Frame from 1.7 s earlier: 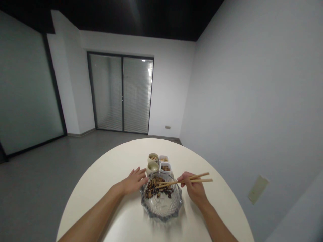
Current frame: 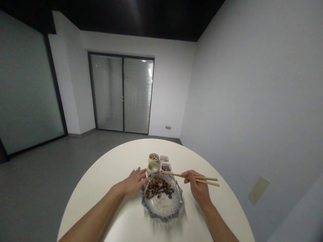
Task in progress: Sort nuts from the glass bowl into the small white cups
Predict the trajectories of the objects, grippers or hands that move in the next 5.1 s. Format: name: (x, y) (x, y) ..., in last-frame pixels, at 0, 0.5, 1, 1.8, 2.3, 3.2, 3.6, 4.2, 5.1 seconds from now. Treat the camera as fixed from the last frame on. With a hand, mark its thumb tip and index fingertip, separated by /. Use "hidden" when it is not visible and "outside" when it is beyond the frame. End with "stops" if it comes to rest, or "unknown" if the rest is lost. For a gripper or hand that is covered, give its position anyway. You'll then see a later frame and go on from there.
pair of wooden chopsticks: (191, 177) (193, 175) (194, 175) (189, 186) (191, 186) (187, 186) (184, 181) (185, 183) (187, 179)
right hand: (188, 170)/(181, 176) (189, 167)/(183, 171) (192, 167)/(185, 171) (183, 178)/(183, 190) (186, 178)/(183, 189) (183, 177)/(177, 187) (180, 175)/(175, 182) (181, 178)/(177, 185) (184, 173)/(179, 179)

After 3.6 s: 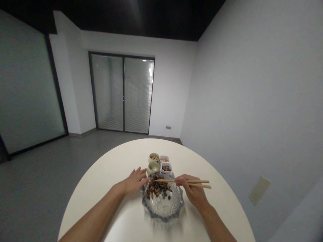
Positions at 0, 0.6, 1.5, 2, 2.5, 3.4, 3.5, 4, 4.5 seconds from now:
right hand: (179, 176)/(174, 183) (180, 179)/(176, 186) (184, 174)/(178, 180) (180, 171)/(174, 175) (180, 172)/(174, 176) (181, 175)/(177, 184) (181, 175)/(176, 184) (190, 176)/(180, 185) (185, 175)/(178, 182)

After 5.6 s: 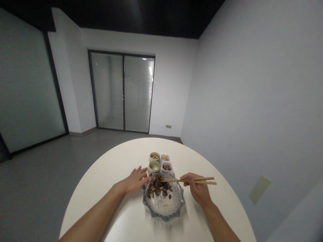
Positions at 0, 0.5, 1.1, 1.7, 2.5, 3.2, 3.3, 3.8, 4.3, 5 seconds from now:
pair of wooden chopsticks: (189, 181) (189, 180) (192, 181) (192, 179) (191, 175) (196, 174) (195, 174) (194, 174) (193, 174) (190, 178)
right hand: (187, 173)/(180, 180) (188, 174)/(181, 180) (190, 173)/(183, 179) (190, 171)/(184, 177) (195, 165)/(187, 174) (199, 165)/(189, 170) (196, 166)/(188, 170) (193, 166)/(185, 170) (190, 167)/(184, 171) (187, 171)/(182, 176)

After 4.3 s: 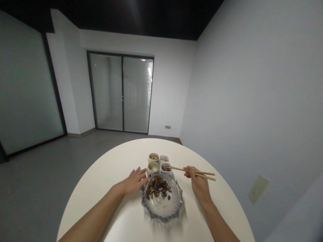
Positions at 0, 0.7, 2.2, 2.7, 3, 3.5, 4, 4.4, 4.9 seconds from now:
pair of wooden chopsticks: (192, 172) (189, 176) (186, 176) (186, 176) (185, 176) (187, 179) (188, 178) (191, 178) (193, 177)
right hand: (189, 166)/(183, 169) (187, 169)/(182, 174) (182, 170)/(180, 179) (182, 171)/(180, 179) (181, 171)/(179, 179) (184, 168)/(180, 176) (188, 167)/(182, 179) (190, 168)/(183, 178) (194, 168)/(185, 175)

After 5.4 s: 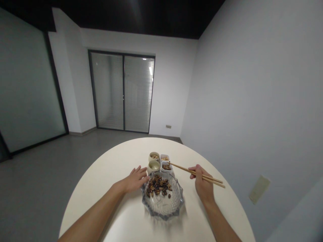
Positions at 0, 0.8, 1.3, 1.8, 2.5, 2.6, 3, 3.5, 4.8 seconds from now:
pair of wooden chopsticks: (197, 174) (194, 177) (189, 180) (187, 180) (191, 180) (190, 180) (191, 178) (193, 179) (189, 188)
right hand: (197, 165)/(189, 170) (195, 167)/(186, 177) (190, 168)/(182, 180) (189, 168)/(181, 180) (196, 167)/(185, 181) (193, 167)/(185, 181) (191, 168)/(182, 177) (189, 169)/(184, 179) (184, 180)/(181, 189)

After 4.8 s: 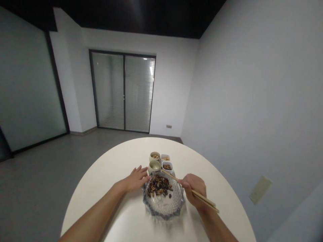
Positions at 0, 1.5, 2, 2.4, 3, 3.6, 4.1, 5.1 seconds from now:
pair of wooden chopsticks: (189, 190) (189, 183) (183, 183) (184, 183) (186, 182) (190, 178) (190, 177) (195, 174)
right hand: (184, 182)/(181, 190) (182, 175)/(185, 188) (177, 176)/(179, 188) (180, 175)/(178, 185) (182, 174)/(179, 185) (186, 170)/(183, 179) (188, 168)/(184, 177) (191, 166)/(187, 173)

